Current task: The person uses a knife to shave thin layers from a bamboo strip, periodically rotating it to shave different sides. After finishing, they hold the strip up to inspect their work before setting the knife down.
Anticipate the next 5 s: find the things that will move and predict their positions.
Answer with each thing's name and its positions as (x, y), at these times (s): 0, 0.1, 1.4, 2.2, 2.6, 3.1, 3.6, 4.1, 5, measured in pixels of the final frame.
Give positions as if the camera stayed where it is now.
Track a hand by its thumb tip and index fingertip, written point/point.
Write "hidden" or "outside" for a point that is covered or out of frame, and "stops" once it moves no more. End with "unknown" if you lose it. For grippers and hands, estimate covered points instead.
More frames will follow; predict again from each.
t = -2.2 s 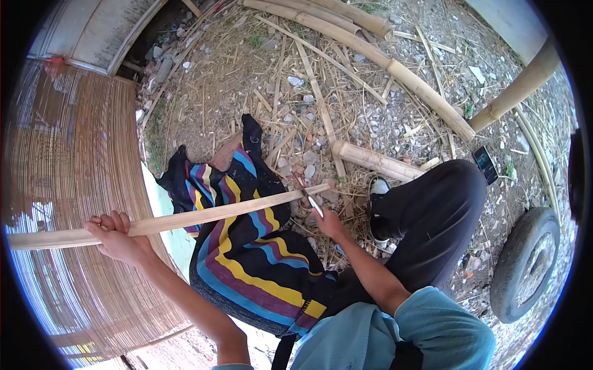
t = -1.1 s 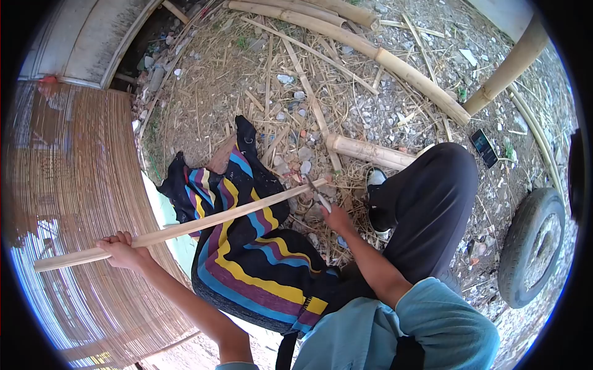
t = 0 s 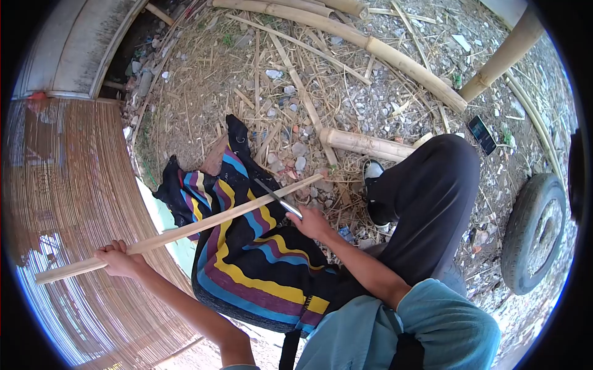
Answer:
long flat bamboo strip: (190, 229) (189, 230) (184, 225) (180, 225) (167, 230) (168, 235) (150, 240) (175, 226) (175, 237)
knife with shiny metal handle: (279, 200) (287, 197) (273, 200) (303, 197) (256, 204) (275, 202) (324, 195) (255, 206) (323, 197)
left hand: (95, 248)/(106, 248) (95, 249)/(106, 249) (116, 229)/(126, 229) (118, 231)/(123, 231) (118, 231)/(124, 229) (123, 237)/(130, 238) (115, 237)/(132, 238) (117, 227)/(130, 227) (124, 239)/(136, 237)
right hand: (292, 211)/(303, 208) (301, 207)/(311, 206) (284, 214)/(291, 209) (303, 206)/(310, 206) (266, 221)/(274, 220) (284, 221)/(293, 219) (318, 202)/(326, 203) (269, 220)/(277, 216) (319, 203)/(325, 209)

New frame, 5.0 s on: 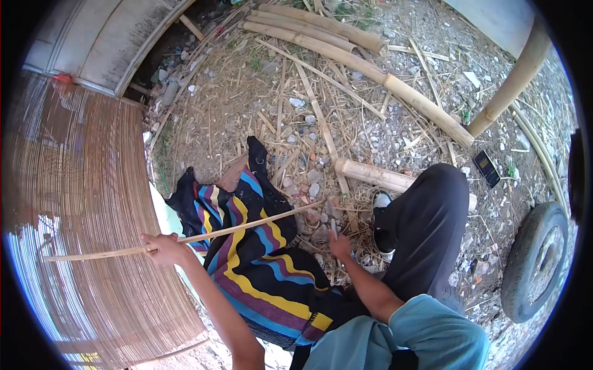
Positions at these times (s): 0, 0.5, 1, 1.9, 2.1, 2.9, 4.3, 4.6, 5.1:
long flat bamboo strip: (191, 240) (186, 238) (178, 237) (183, 229) (184, 227) (193, 233) (190, 243) stops
knife with shiny metal handle: (333, 223) (333, 211) (347, 208) (337, 218) (311, 214) (339, 219) (337, 205) (316, 214) (329, 223)
left hand: (140, 231)/(152, 233) (136, 225)/(148, 228) (129, 222)/(145, 230) (134, 214)/(147, 223) (134, 212)/(147, 220) (134, 219)/(146, 226) (132, 253)/(156, 234) (132, 237)/(157, 230) (134, 229)/(154, 239)
right hand: (329, 227)/(334, 234) (331, 217)/(330, 227) (344, 210)/(341, 224) (336, 225)/(340, 234) (314, 224)/(318, 229) (335, 224)/(341, 231) (337, 210)/(339, 222) (317, 221)/(321, 228) (327, 231)/(332, 237)

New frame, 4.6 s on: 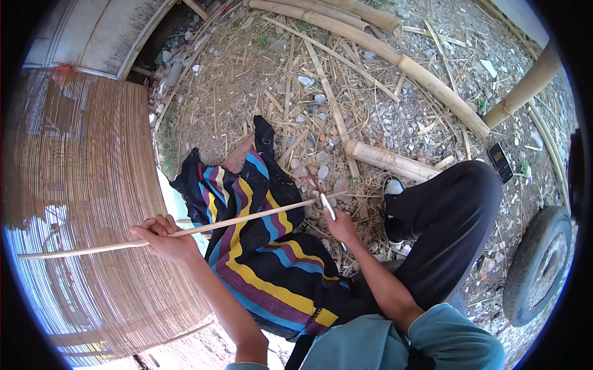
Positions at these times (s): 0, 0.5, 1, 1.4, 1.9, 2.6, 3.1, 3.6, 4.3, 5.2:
long flat bamboo strip: (185, 232) (190, 229) (196, 227) (201, 232) (203, 237) (191, 232) (190, 231) (161, 227) (160, 164) (92, 68)
knife with shiny metal handle: (324, 199) (337, 209) (338, 205) (355, 208) (348, 203) (334, 208) (330, 206) (334, 196) (336, 150) (333, 144)
left hand: (128, 230)/(154, 222) (130, 221)/(152, 231) (131, 222)/(153, 233) (132, 228)/(153, 238) (135, 238)/(153, 243) (134, 229)/(152, 236) (135, 224)/(153, 234) (163, 209)/(179, 216) (261, 176)/(259, 172) (98, 168)/(94, 170)
right hand: (325, 207)/(329, 214) (335, 217)/(340, 224) (337, 211)/(340, 221) (353, 212)/(358, 221) (346, 209)/(351, 218) (334, 214)/(340, 221) (330, 217)/(340, 220) (337, 202)/(345, 212) (339, 158)/(340, 173) (339, 151)/(329, 173)

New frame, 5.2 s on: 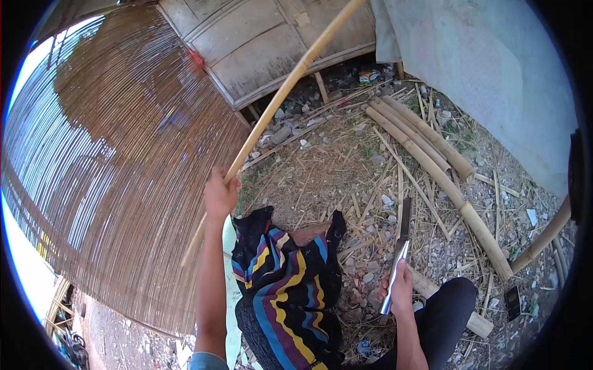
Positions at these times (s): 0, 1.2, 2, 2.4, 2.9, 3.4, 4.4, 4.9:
long flat bamboo strip: (273, 106) (286, 214) (274, 215) (263, 210) (240, 201) (251, 181) (269, 206) (273, 215)
knife with shiny metal handle: (400, 252) (403, 255) (350, 295) (364, 278) (354, 263) (348, 253) (329, 270) (320, 269)
left hand: (234, 175)/(228, 173) (297, 222)/(299, 225) (304, 240)/(299, 230) (342, 246)/(317, 249) (329, 237)/(304, 254) (276, 212)/(277, 208) (265, 201)/(277, 209) (256, 203)/(270, 214)
right hand: (403, 257)/(389, 269) (400, 260)/(391, 269) (350, 306)/(353, 306) (346, 292)/(364, 284) (338, 277)/(348, 279) (337, 268)/(348, 273) (322, 288)/(328, 291) (317, 284)/(325, 283)

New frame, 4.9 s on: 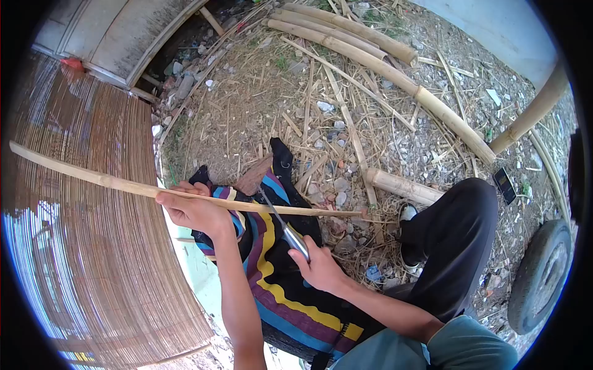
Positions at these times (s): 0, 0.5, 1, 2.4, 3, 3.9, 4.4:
long flat bamboo strip: (185, 197) (186, 198) (202, 215) (215, 214) (198, 219) (209, 243) (210, 235)
knife with shiny metal handle: (286, 228) (340, 227) (363, 230) (364, 229) (369, 225) (314, 240) (349, 234)
left hand: (154, 195)/(182, 197) (152, 194)/(182, 195) (149, 211)/(175, 207) (149, 205)/(168, 196) (146, 220)/(178, 216) (150, 234)/(178, 242) (151, 223)/(180, 235)
right hand: (292, 250)/(301, 241) (340, 237)/(342, 243) (361, 236)/(367, 242) (362, 234)/(366, 243) (365, 228)/(364, 240) (325, 257)/(333, 255) (347, 242)/(348, 251)

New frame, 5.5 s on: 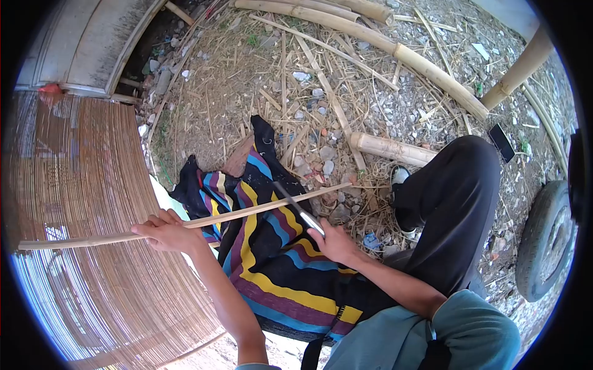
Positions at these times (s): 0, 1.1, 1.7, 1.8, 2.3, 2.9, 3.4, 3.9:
long flat bamboo strip: (187, 225) (191, 221) (193, 218) (194, 216) (195, 216) (196, 218) (193, 225) (192, 222)
knife with shiny metal handle: (301, 212) (350, 203) (346, 202) (324, 210) (341, 202) (343, 200) (357, 200) (337, 206)
left hand: (129, 223)/(156, 229) (129, 217)/(153, 223) (128, 213)/(151, 212) (128, 211)/(151, 211) (131, 209)/(152, 210) (132, 219)/(155, 222) (130, 223)/(153, 226) (131, 218)/(154, 225)
right hand: (310, 228)/(320, 225) (344, 208)/(349, 215) (344, 211)/(349, 217) (325, 219)/(332, 220) (340, 210)/(344, 215) (345, 212)/(354, 212) (355, 207)/(362, 209) (338, 215)/(345, 213)

